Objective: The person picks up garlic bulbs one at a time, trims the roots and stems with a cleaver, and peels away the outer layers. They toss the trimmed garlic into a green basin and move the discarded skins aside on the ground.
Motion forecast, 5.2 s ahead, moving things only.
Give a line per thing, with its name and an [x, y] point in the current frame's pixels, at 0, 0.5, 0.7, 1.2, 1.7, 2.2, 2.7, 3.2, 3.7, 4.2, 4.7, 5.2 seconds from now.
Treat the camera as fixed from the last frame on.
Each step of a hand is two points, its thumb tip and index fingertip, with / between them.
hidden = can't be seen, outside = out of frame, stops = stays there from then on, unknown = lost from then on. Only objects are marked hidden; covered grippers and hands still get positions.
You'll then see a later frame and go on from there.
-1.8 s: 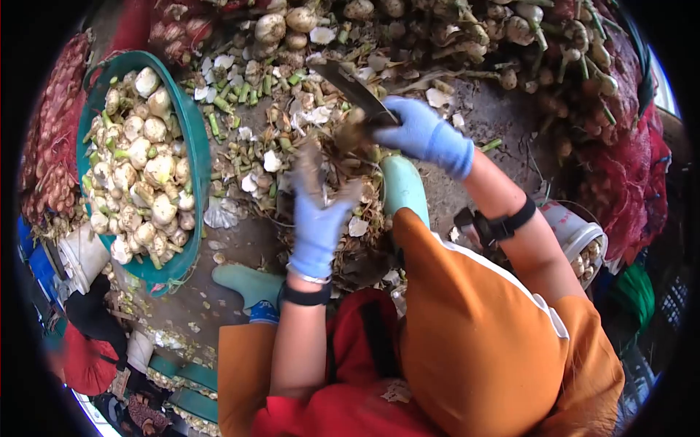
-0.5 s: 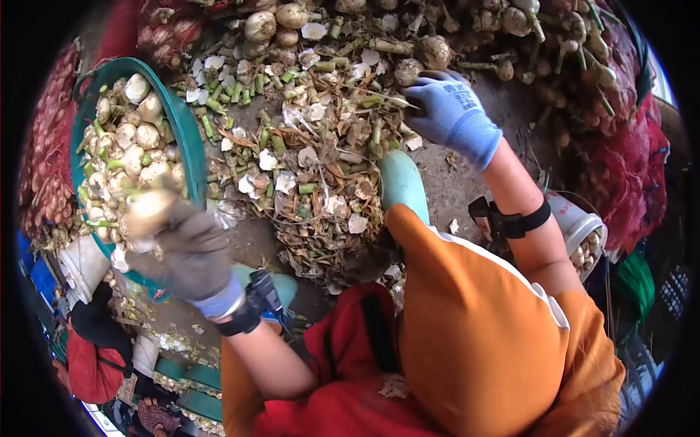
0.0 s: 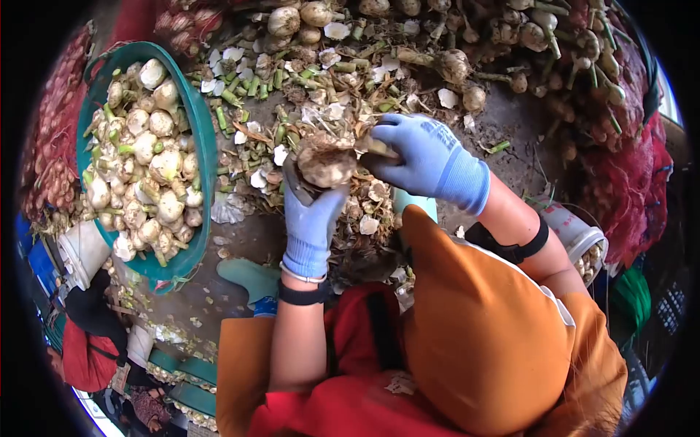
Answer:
steel cleaver: [341, 142] [317, 142] [347, 88] [390, 51] [317, 157] [306, 219] [297, 155] [338, 116] [262, 143] outside outside [552, 359]
garlic bulb: [326, 164] [324, 196] [342, 172] [107, 218] hidden hidden hidden hidden hidden hidden hidden hidden
garlic bulb: [453, 66] [453, 66] [453, 66] [455, 61] [309, 161] [294, 201] [311, 235] [266, 250] [269, 278] outside outside outside
left hand: [346, 186]/[325, 149] [327, 196]/[340, 172] [363, 194]/[311, 153] [145, 211]/[171, 157] [314, 181]/[300, 154] [314, 223]/[293, 190] [318, 233]/[295, 183] [276, 249]/[259, 211] [309, 297]/[264, 224] outside outside outside
right hand: [370, 173]/[374, 157] [372, 150]/[371, 135] [359, 138]/[365, 143] [394, 73]/[400, 65] [366, 158]/[368, 138] [354, 175]/[355, 156] [326, 197]/[326, 180] [362, 162]/[369, 155] [271, 238]/[287, 221] outside outside [529, 371]/[526, 366]

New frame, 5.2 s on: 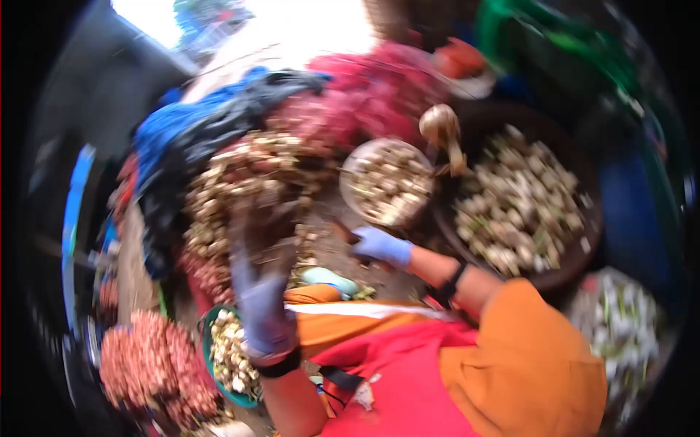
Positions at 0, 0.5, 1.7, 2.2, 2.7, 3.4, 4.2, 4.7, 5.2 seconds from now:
steel cleaver: [341, 231] [351, 187] [269, 247] [275, 279] [275, 276] [276, 276] [283, 259] [283, 261] [263, 254]
garlic bulb: hidden hidden [278, 263] [271, 274] [275, 281] hidden hidden hidden hidden
garlic bulb: hidden hidden hidden hidden hidden [280, 268] [273, 271] [256, 304] hidden
left hand: [293, 250]/[257, 200] [192, 287]/[193, 255] [289, 264]/[272, 262] [278, 269]/[273, 266] [274, 276]/[273, 278] [285, 274]/[286, 270] [272, 269]/[273, 267] [245, 308]/[249, 305] [271, 283]/[276, 277]
right hand: [348, 253]/[354, 254] [363, 222]/[364, 221] [273, 254]/[281, 256] [277, 262]/[273, 260] [275, 264]/[275, 264] [282, 264]/[282, 263] [290, 251]/[291, 248] [290, 250]/[290, 246] [270, 243]/[269, 240]

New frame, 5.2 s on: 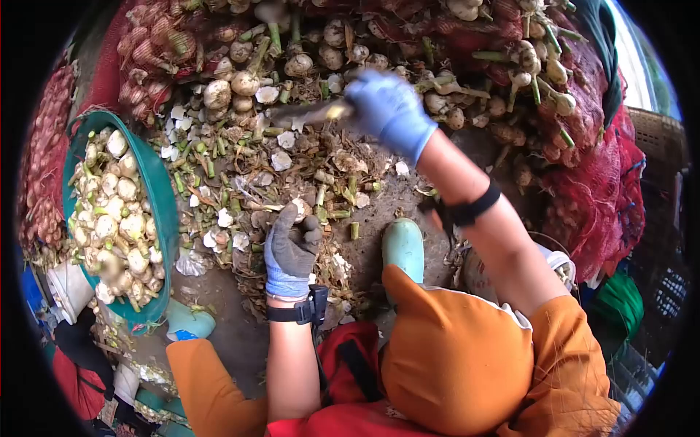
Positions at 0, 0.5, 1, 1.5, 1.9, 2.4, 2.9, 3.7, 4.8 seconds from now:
steel cleaver: [306, 113] [280, 99] [334, 119] [393, 90] [407, 90] [439, 119] [404, 146] [573, 155] [309, 265]
small garlic bulb: [299, 209] [297, 205] [273, 228] [271, 214] [282, 205] [297, 193] [375, 212] hidden hidden
small garlic bulb: hidden [300, 225] [280, 246] [271, 235] [282, 225] [297, 214] hidden hidden hidden
garlic bulb: hidden hidden hidden hidden hidden [327, 174] [327, 174] [327, 174] [294, 259]
left hand: [277, 207]/[297, 205] [274, 205]/[297, 197] [252, 227]/[271, 214] [256, 220]/[265, 202] [342, 160]/[322, 126] [288, 187]/[296, 175] [354, 218]/[359, 193] [280, 183]/[268, 162] [316, 268]/[296, 229]
right hand: [348, 117]/[350, 104] [318, 114]/[330, 105] [346, 137]/[351, 125] [413, 113]/[419, 96] [405, 121]/[408, 112] [428, 156]/[435, 145] [369, 220]/[364, 204] [538, 214]/[537, 186] [353, 235]/[342, 215]

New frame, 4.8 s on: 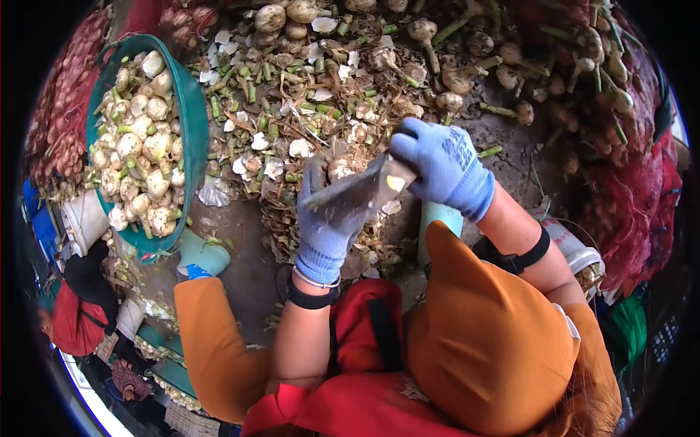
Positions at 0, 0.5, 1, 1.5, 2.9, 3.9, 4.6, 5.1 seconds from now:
steel cleaver: [350, 197] [333, 177] [386, 147] [416, 120] [334, 170] [329, 198] [323, 197] [365, 84]
garlic bulb: [346, 170] [331, 192] [323, 174] hidden hidden hidden hidden hidden
garlic bulb with green stem: [448, 103] [448, 103] [448, 103] [442, 101] [330, 193] hidden hidden hidden
garlic bulb: [383, 58] [383, 58] [383, 58] [383, 58] [383, 58] [322, 168] [324, 171] [348, 171]
left hand: [362, 195]/[344, 152] [355, 198]/[340, 164] [344, 188]/[331, 146] [298, 164]/[310, 138] [333, 186]/[317, 158] [352, 186]/[304, 143] [343, 196]/[308, 159] [356, 184]/[344, 149]
right hand: [404, 172]/[397, 147] [382, 178]/[374, 155] [388, 156]/[393, 141] [426, 135]/[434, 126] [366, 174]/[369, 156] [385, 176]/[377, 152] [376, 177]/[374, 158] [364, 146]/[364, 150]

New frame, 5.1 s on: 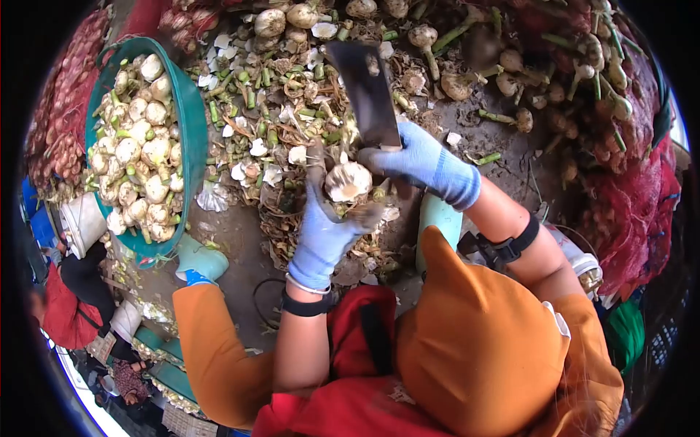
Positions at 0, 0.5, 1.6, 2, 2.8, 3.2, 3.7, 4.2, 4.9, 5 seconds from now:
steel cleaver: [365, 93] [435, 82] [395, 82] [373, 121] [315, 214] [400, 95] [417, 84] [436, 49] [359, 116] [349, 134]
garlic bulb: [348, 181] [126, 220] hidden hidden hidden hidden hidden hidden hidden hidden
garlic bulb: [456, 84] [472, 92] [348, 192] [278, 177] [163, 257] [163, 257] [228, 280] [256, 288] [73, 240] hidden
garlic bulb: [422, 36] [422, 36] [422, 36] [422, 36] [322, 172] [349, 205] [242, 215] hidden hidden hidden
garlic bulb: hidden hidden hidden hidden hidden hidden hidden hidden [347, 65] [322, 76]
left hand: [355, 195]/[343, 158] [129, 247]/[138, 187] [388, 216]/[337, 158] [270, 172]/[258, 148] [349, 196]/[349, 168] [334, 223]/[330, 177] [258, 207]/[242, 198] [269, 281]/[244, 284] [94, 219]/[97, 186] [215, 168]/[218, 134]
right hand: [364, 156]/[364, 159] [452, 105]/[458, 95] [405, 120]/[407, 118] [407, 135]/[413, 130] [368, 180]/[359, 158] [398, 120]/[405, 120] [425, 98]/[427, 92] [447, 61]/[452, 43] [369, 141]/[371, 128] [359, 167]/[354, 152]

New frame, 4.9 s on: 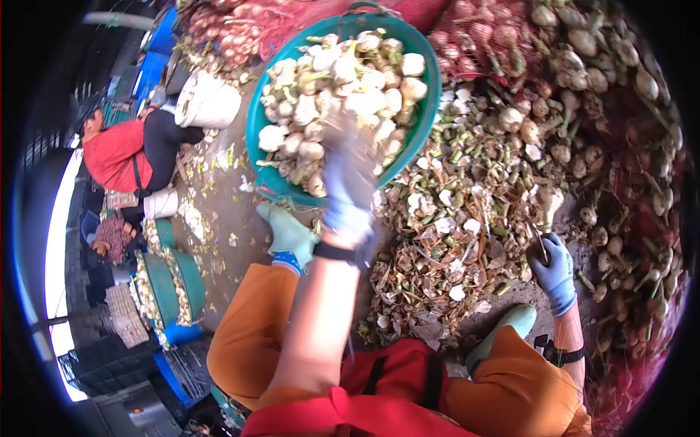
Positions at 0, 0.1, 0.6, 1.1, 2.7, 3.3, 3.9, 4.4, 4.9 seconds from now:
steel cleaver: [536, 235] [533, 244] [488, 275] [505, 235] [491, 289] [502, 253] [561, 209] [499, 276] [544, 212]
garlic bulb: [550, 200] [542, 199] [505, 253] [502, 280] hidden hidden hidden hidden hidden
garlic bulb: hidden hidden [593, 220] [593, 220] [499, 263] [493, 283] [422, 135] hidden hidden
garlic bulb: hidden hidden [612, 243] [612, 243] [612, 243] [612, 243] [593, 216] [538, 264] [551, 287]
left hand: [341, 131]/[348, 108] [464, 202]/[464, 177] [505, 276]/[523, 248] [504, 287]/[504, 262] [500, 287]/[517, 272] [508, 281]/[509, 260] [444, 191]/[463, 175] [507, 288]/[510, 246] [529, 300]/[518, 252]
right hand: [532, 254]/[537, 247] [525, 267]/[528, 257] [520, 281]/[525, 266] [524, 262]/[528, 257] [525, 289]/[531, 274] [529, 276]/[532, 264] [581, 223]/[585, 215] [528, 282]/[536, 268] [543, 249]/[545, 246]

